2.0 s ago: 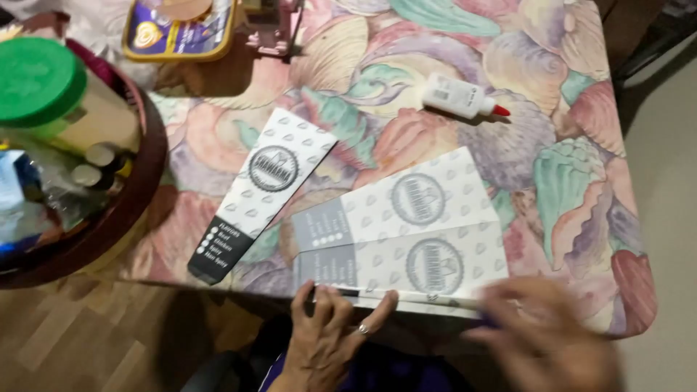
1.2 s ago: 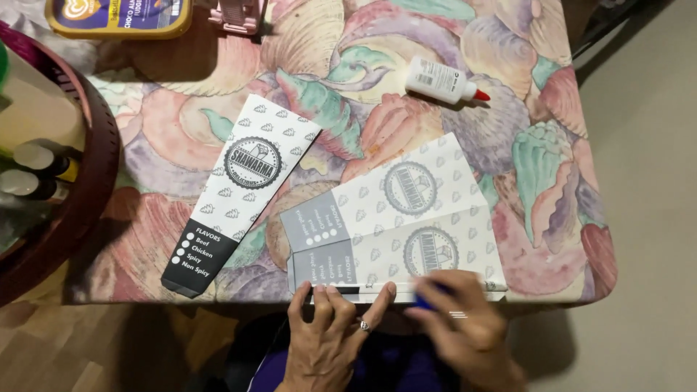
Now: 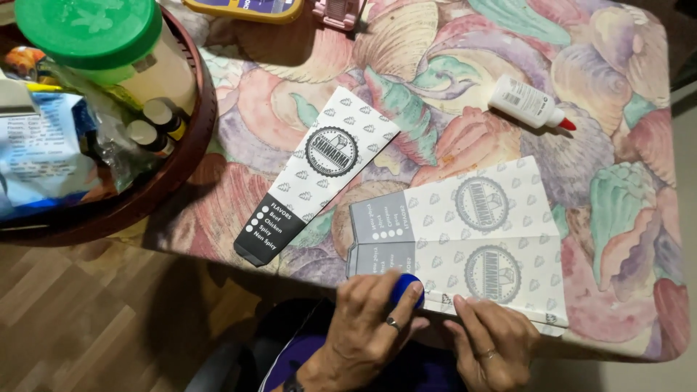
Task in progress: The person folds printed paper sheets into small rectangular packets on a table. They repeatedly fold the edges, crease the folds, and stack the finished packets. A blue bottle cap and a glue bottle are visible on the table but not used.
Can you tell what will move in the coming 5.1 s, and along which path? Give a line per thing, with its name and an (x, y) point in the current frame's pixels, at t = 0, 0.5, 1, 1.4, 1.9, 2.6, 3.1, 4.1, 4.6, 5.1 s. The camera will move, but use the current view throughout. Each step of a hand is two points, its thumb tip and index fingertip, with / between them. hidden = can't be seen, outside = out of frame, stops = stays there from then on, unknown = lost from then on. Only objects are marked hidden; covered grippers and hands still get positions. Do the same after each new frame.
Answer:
blue bottle cap: (406, 290) (319, 258) (327, 236) stops
printed shawarma wrapper sheet: (465, 244) (467, 241) (468, 240) (470, 240) (469, 236) (497, 211) (462, 225) (473, 239) (467, 224) (472, 226)
left hand: (427, 323)/(417, 286) (326, 273)/(317, 254) (336, 248)/(328, 226) (389, 281)/(396, 283) (403, 284)/(380, 298) (423, 306)/(413, 310) (407, 184)/(402, 184) (413, 202)/(427, 202) (384, 196)/(395, 177) (373, 193)/(405, 182)
right hand: (448, 318)/(460, 301) (456, 304)/(459, 301) (455, 305)/(461, 298) (459, 302)/(457, 293) (458, 298)/(459, 289) (508, 310)/(500, 280) (451, 280)/(448, 281) (467, 296)/(451, 274) (468, 288)/(453, 277) (467, 284)/(455, 273)

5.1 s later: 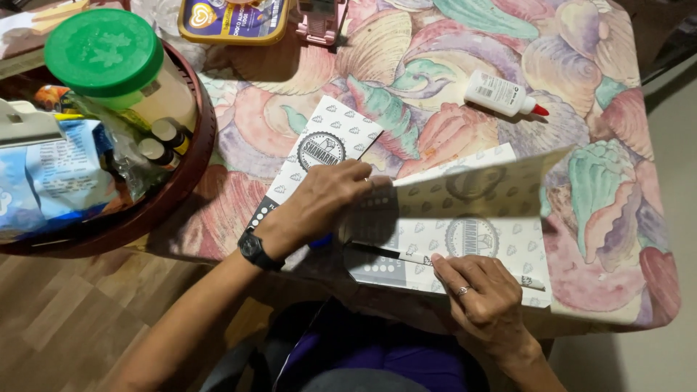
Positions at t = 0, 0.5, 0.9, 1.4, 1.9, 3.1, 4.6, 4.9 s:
blue bottle cap: (320, 240) (320, 240) (320, 240) (320, 240) (320, 240) (320, 240) (308, 221) (382, 212)
printed shawarma wrapper sheet: (449, 212) (457, 228) (455, 238) (449, 239) (450, 242) (451, 242) (451, 235) (408, 233)
left hand: (359, 191)/(385, 178) (384, 239)/(390, 230) (389, 248)/(376, 256) (382, 251)/(382, 248) (380, 254)/(385, 245) (389, 255)/(388, 266) (406, 281)/(422, 268) (396, 288)/(421, 269)
right hand: (449, 266)/(436, 256) (454, 278)/(441, 264) (480, 282)/(468, 260) (484, 274)/(461, 261) (484, 291)/(479, 273) (494, 285)/(500, 277) (323, 241)/(297, 235) (389, 228)/(374, 206)

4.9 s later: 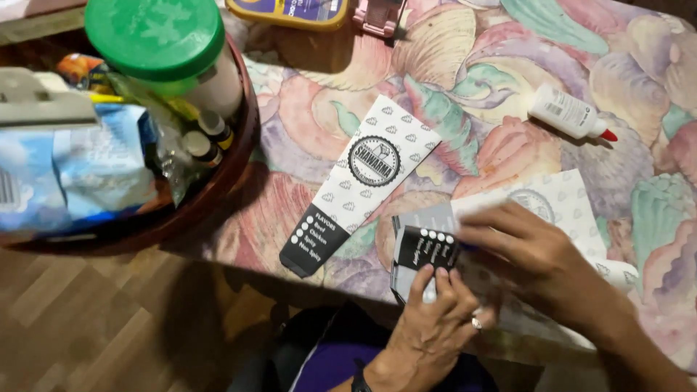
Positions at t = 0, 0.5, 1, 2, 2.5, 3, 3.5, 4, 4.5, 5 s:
blue bottle cap: (468, 244) hidden hidden (655, 245) (655, 245) (655, 245) (655, 245) (655, 245) (641, 245) (461, 263)
printed shawarma wrapper sheet: (485, 265) (523, 271) (508, 276) (520, 270) (523, 272) (567, 292) (541, 275) (511, 268) (517, 275) (514, 273)
left hand: (459, 319)/(485, 300) (464, 335)/(494, 322) (461, 315)/(505, 300) (467, 308)/(506, 290) (485, 304)/(491, 282) (516, 308)/(543, 284) (513, 299)/(496, 299) (474, 291)/(499, 287) (480, 325)/(500, 299) (484, 329)/(491, 307)
right hand: (474, 261)/(456, 235) (406, 258)/(394, 238) (555, 275)/(544, 259) (587, 337)/(595, 320) (592, 348)/(585, 322) (654, 348)/(653, 323) (610, 330)/(610, 320) (597, 337)/(573, 319) (622, 253)/(629, 240) (463, 279)/(456, 265)

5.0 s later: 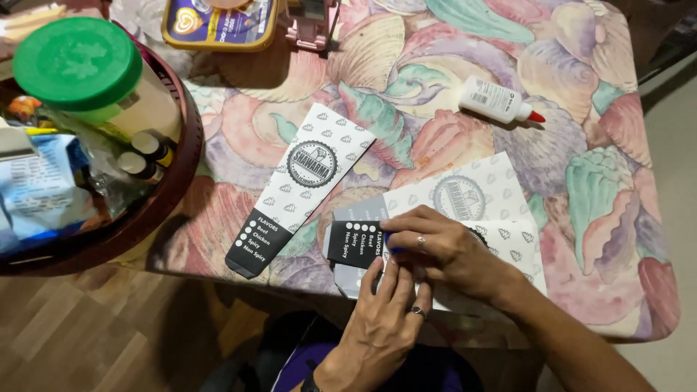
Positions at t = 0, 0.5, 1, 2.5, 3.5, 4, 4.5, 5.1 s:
blue bottle cap: (394, 243) (508, 226) (371, 235) (594, 234) (586, 234) stops
printed shawarma wrapper sheet: (436, 246) (431, 252) (430, 256) (319, 168) (312, 180) stops
printed shawarma wrapper sheet: (442, 198) (442, 198) (442, 198) (442, 198) (448, 229) stops
left hand: (416, 302)/(425, 282) (418, 303)/(431, 278) (414, 302)/(424, 287) (326, 211)/(289, 184) (354, 281)/(350, 249) (370, 288)/(352, 253) (371, 288)/(352, 258) (379, 298)/(353, 260)
right hand: (398, 258)/(390, 245) (510, 250)/(507, 233) (377, 251)/(363, 233) (574, 249)/(586, 240) (537, 313)/(550, 271) (528, 312)/(546, 277) (473, 310)/(472, 296) (469, 303)/(471, 291)

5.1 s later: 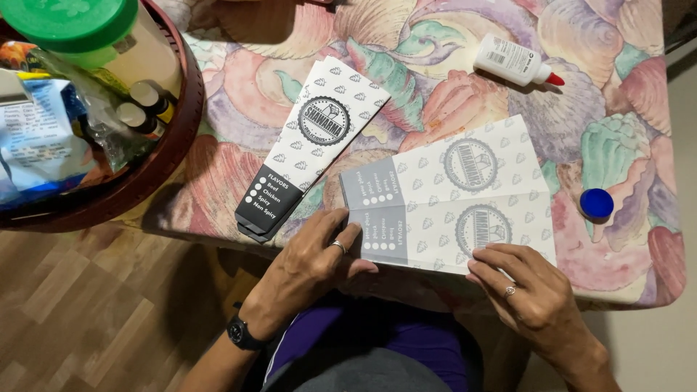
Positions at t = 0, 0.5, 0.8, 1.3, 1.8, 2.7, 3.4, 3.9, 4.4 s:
left hand: (379, 269)/(353, 230) (382, 265)/(354, 233) (387, 267)/(360, 235) (389, 256)/(381, 243) (391, 262)/(382, 245) (390, 244)/(380, 246) (390, 261)/(380, 249) stops
right hand: (470, 275)/(472, 263) (464, 275)/(469, 266) (471, 274)/(468, 265) (459, 272)/(468, 266) (462, 274)/(468, 265) (456, 263)/(463, 262) (439, 269)/(444, 264) (443, 271)/(444, 260) (445, 265)/(446, 258)

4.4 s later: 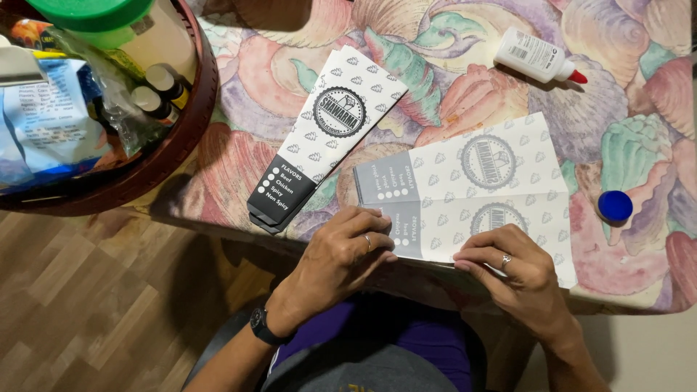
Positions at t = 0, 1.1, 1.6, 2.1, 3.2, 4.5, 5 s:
left hand: (398, 255)/(391, 244) (400, 247)/(388, 240) (392, 249)/(385, 245) (380, 253)/(373, 244) (384, 234)/(370, 238) (398, 278)/(418, 251) (399, 271)/(434, 254)
right hand: (457, 262)/(459, 255) (450, 257)/(455, 253) (427, 261)/(431, 254) (437, 260)/(431, 256) (431, 247)/(437, 249) (463, 260)/(466, 256) (451, 261)/(460, 259)

